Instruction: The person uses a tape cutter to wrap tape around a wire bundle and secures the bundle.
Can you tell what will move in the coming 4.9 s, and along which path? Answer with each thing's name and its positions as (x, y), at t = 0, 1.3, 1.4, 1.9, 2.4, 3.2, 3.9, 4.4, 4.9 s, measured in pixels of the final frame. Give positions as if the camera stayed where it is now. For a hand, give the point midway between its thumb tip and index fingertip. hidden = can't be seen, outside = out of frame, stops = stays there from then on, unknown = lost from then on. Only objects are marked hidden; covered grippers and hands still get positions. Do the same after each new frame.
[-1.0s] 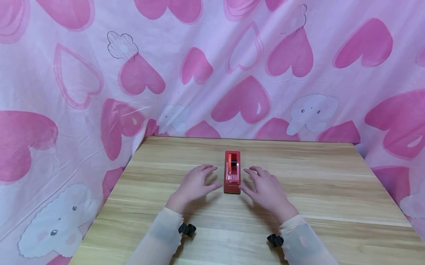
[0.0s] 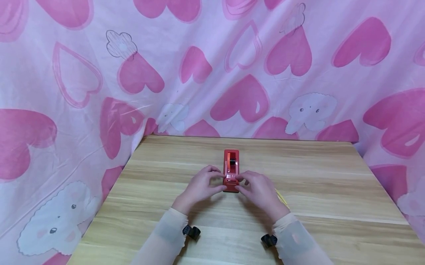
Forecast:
clear tape strip: (229, 172) (230, 174) (230, 174) (230, 174) (230, 173) (229, 174) (231, 183) (230, 185) (233, 188)
left hand: (226, 183) (232, 179) (231, 179) (232, 178) (231, 176) (231, 179) (232, 190) (231, 194) (236, 201)

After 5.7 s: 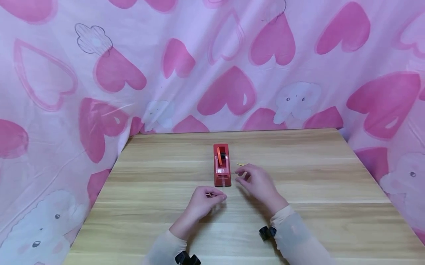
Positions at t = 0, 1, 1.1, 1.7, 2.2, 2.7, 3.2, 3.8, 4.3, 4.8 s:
yellow wire bundle: (242, 165) (262, 176) (262, 177) (260, 176) (262, 177) (263, 177) (264, 177) stops
right hand: (237, 177) (265, 181) (266, 181) (265, 183) (266, 183) (267, 182) (267, 181) (265, 179) stops

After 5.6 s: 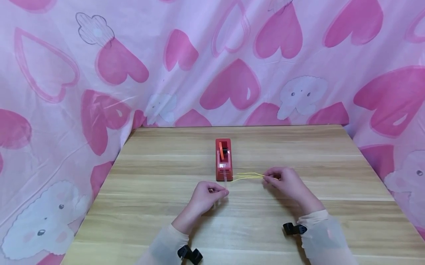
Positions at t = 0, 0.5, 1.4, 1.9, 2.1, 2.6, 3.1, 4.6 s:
yellow wire bundle: (263, 176) (259, 179) (239, 178) (230, 178) (228, 177) stops
left hand: (228, 194) (230, 193) (228, 192) (227, 192) (227, 191) (227, 192) (228, 199) (223, 177)
right hand: (266, 179) (262, 182) (231, 182) (229, 179) stops

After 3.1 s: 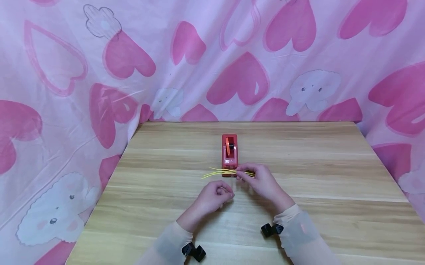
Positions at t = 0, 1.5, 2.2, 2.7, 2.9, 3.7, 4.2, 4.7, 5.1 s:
clear tape strip: (233, 181) (232, 175) (232, 174) stops
left hand: (234, 196) (229, 173) stops

